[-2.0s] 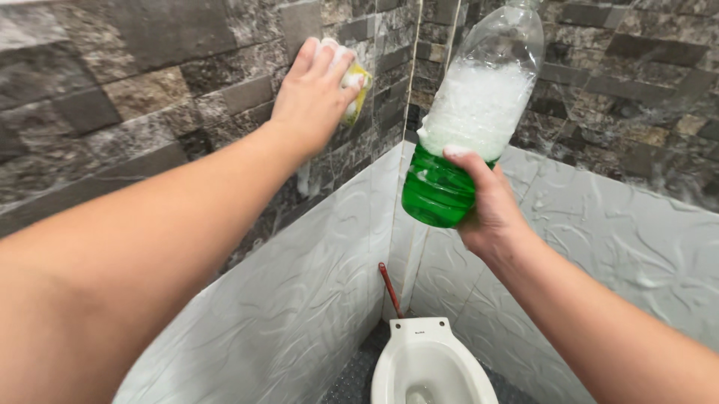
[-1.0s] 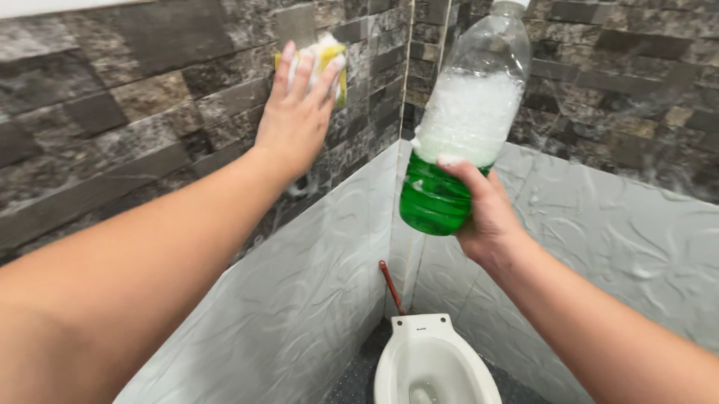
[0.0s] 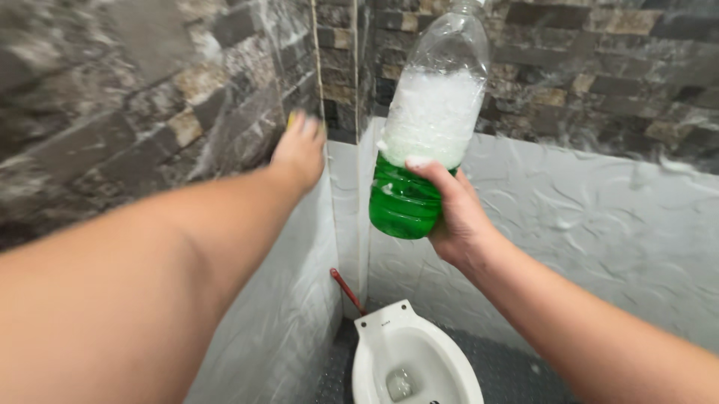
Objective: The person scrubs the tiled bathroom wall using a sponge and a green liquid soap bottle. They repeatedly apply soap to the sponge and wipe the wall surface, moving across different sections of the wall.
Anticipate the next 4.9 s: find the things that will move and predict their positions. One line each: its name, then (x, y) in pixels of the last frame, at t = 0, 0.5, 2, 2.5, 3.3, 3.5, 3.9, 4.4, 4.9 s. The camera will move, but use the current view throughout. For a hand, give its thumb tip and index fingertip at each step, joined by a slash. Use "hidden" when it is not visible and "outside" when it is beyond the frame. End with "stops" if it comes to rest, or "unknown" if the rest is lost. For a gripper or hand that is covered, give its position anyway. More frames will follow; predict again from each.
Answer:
yellow soapy sponge: (303, 126) (307, 125) (62, 190) (151, 177) outside (49, 301) outside outside (170, 363)
clear plastic bottle of green liquid soap: (433, 123) (435, 132) (403, 168) (404, 176) (197, 279) (238, 275) (213, 280) (210, 296) (329, 260)
left hand: (321, 159)/(320, 144) (325, 162)/(322, 154) (49, 242)/(96, 196) (152, 223)/(173, 191) outside (48, 352)/(90, 300) outside outside outside/(165, 401)
right hand: (417, 166)/(414, 149) (419, 172)/(420, 157) (406, 220)/(382, 195) (400, 234)/(379, 202) (196, 374)/(190, 308) (235, 367)/(228, 303) (208, 361)/(202, 311) (205, 382)/(201, 323) (315, 330)/(309, 282)

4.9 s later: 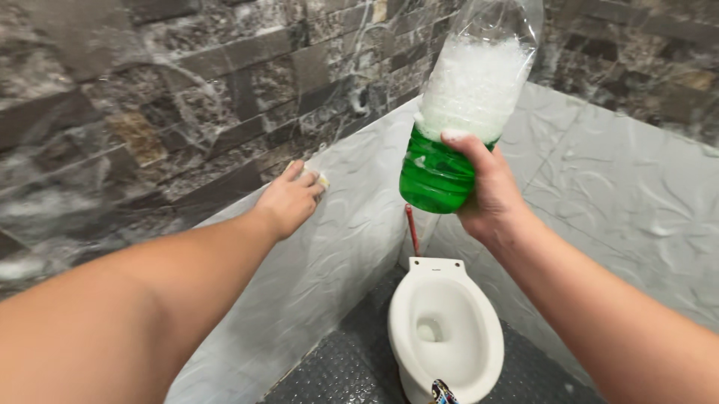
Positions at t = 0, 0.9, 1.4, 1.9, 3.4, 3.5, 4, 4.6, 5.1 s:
yellow soapy sponge: (315, 180) (229, 274) (291, 235) (359, 143) (314, 154) (315, 136) (245, 153) (194, 133) outside
clear plastic bottle of green liquid soap: (473, 99) (418, 123) (450, 134) (481, 123) (438, 133) (435, 128) (411, 114) (371, 117) (323, 124)
left hand: (302, 208)/(305, 203) (206, 307)/(223, 298) (276, 263)/(279, 264) (352, 170)/(351, 172) (307, 178)/(320, 171) (311, 165)/(320, 159) (233, 184)/(263, 170) (180, 177)/(214, 147) outside/(36, 114)
right hand: (452, 137)/(445, 123) (403, 155)/(397, 146) (436, 163)/(431, 153) (468, 150)/(468, 142) (431, 161)/(416, 155) (428, 156)/(413, 153) (399, 151)/(380, 144) (355, 169)/(339, 156) (304, 181)/(295, 160)

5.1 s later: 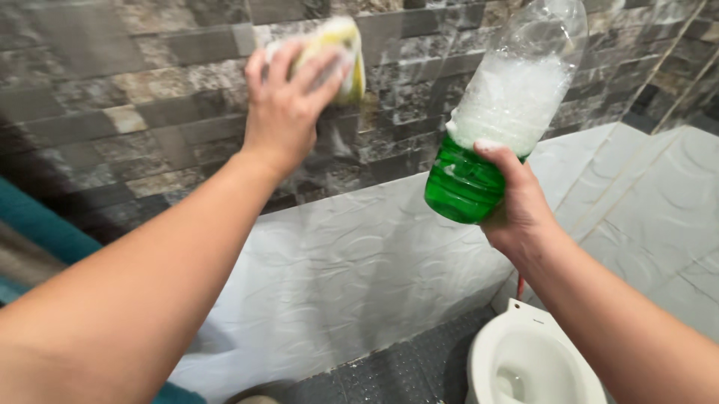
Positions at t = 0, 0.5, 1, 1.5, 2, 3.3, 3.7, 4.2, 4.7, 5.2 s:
yellow soapy sponge: (325, 63) (326, 158) (404, 25) (394, 137) (495, 37) (493, 150) (445, 201) (382, 196) (391, 198) (439, 180)
clear plastic bottle of green liquid soap: (507, 111) (497, 117) (535, 116) (597, 116) (659, 96) outside (674, 135) (556, 129) (585, 137) (639, 148)
left hand: (305, 103)/(339, 75) (301, 175)/(334, 171) (388, 60)/(415, 44) (374, 155)/(400, 154) (489, 63)/(510, 53) (479, 167)/(492, 167) (440, 220)/(451, 209) (365, 192)/(388, 186) (374, 206)/(387, 204) (418, 189)/(437, 188)
right hand: (483, 146)/(469, 137) (471, 153)/(456, 147) (505, 156)/(497, 140) (561, 154)/(546, 148) (620, 136)/(605, 124) (695, 164)/(674, 159) (645, 164)/(615, 163) (538, 156)/(514, 157) (566, 164)/(541, 165) (613, 171)/(588, 171)

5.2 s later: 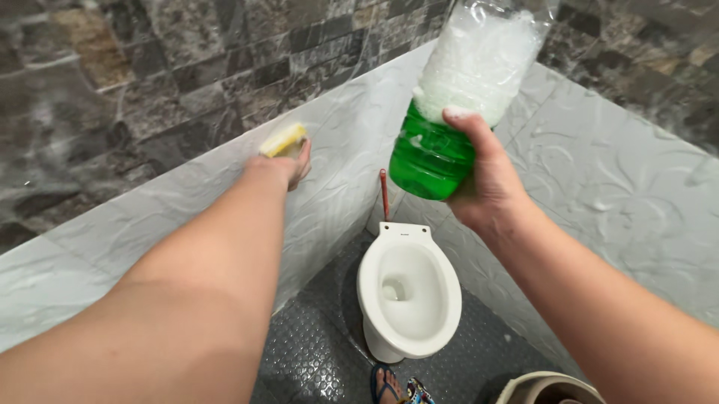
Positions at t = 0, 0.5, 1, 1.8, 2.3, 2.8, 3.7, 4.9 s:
yellow soapy sponge: (283, 141) (178, 205) (238, 204) (318, 154) (367, 80) (315, 146) (233, 154) (139, 102)
clear plastic bottle of green liquid soap: (472, 83) (389, 81) (422, 91) (547, 82) (583, 64) (545, 70) (437, 98) (379, 106)
left hand: (260, 158)/(284, 151) (134, 221)/(163, 244) (204, 217)/(227, 225) (299, 164)/(319, 156) (344, 98)/(366, 89) (296, 154)/(308, 157) (204, 169)/(239, 173) (92, 130)/(163, 150)
right hand: (454, 115)/(429, 114) (376, 115)/(354, 114) (408, 124)/(385, 125) (535, 108)/(503, 107) (574, 87)/(539, 85) (540, 90)/(507, 92) (428, 128)/(403, 123) (361, 147)/(338, 136)

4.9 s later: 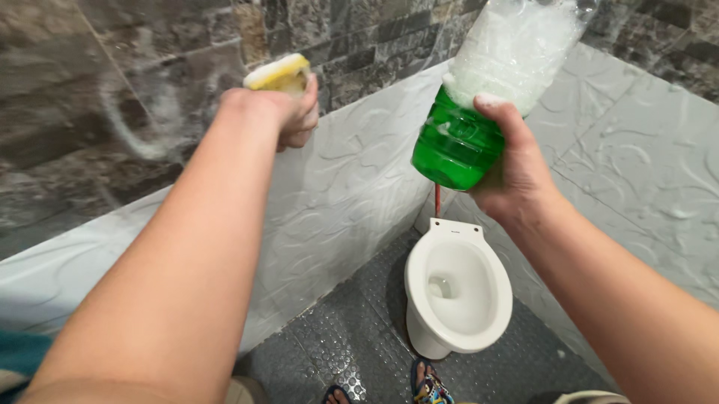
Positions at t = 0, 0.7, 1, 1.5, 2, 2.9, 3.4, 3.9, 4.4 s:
yellow soapy sponge: (277, 75) (298, 83) (318, 104) (345, 55) (344, 124) (404, 97) (450, 61) (473, 42) (496, 21)
clear plastic bottle of green liquid soap: (500, 71) (517, 56) (531, 52) (551, 38) (573, 41) (617, 45) (638, 49) (646, 48) (683, 48)
left hand: (244, 95)/(286, 117) (262, 100)/(297, 117) (286, 101)/(292, 102) (343, 92)/(347, 61) (334, 150)/(336, 151) (392, 123)/(390, 126) (432, 93)/(430, 93) (458, 73)/(461, 70) (483, 60)/(485, 55)
right hand: (484, 102)/(452, 100) (496, 91)/(464, 89) (508, 88)/(474, 87) (531, 76)/(498, 74) (553, 75)/(519, 74) (594, 82)/(560, 79) (618, 81)/(583, 81) (625, 77)/(594, 79) (663, 78)/(631, 73)

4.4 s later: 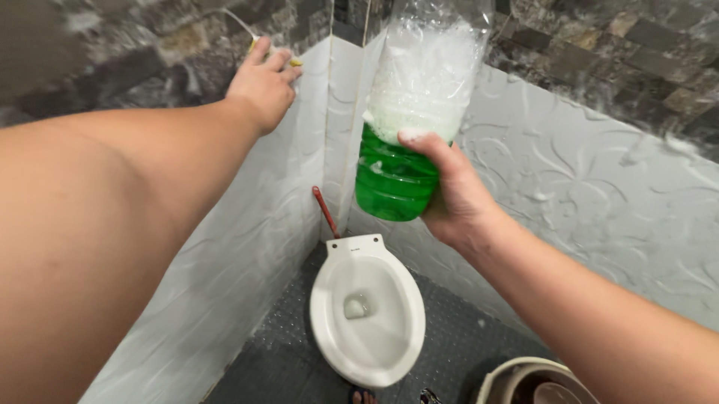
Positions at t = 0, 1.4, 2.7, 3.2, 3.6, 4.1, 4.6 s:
yellow soapy sponge: (277, 58) (158, 209) outside outside (7, 388) (24, 392) (86, 334)
clear plastic bottle of green liquid soap: (422, 99) (294, 162) (42, 268) outside (45, 281) (56, 271) (57, 273)
left hand: (278, 103)/(282, 95) (147, 214)/(154, 183) outside outside outside/(18, 403) outside (57, 362)/(91, 342)
right hand: (409, 138)/(393, 124) (280, 214)/(259, 197) (23, 353)/(34, 312) outside (25, 331)/(43, 306) (42, 314)/(54, 295) (52, 304)/(58, 285)

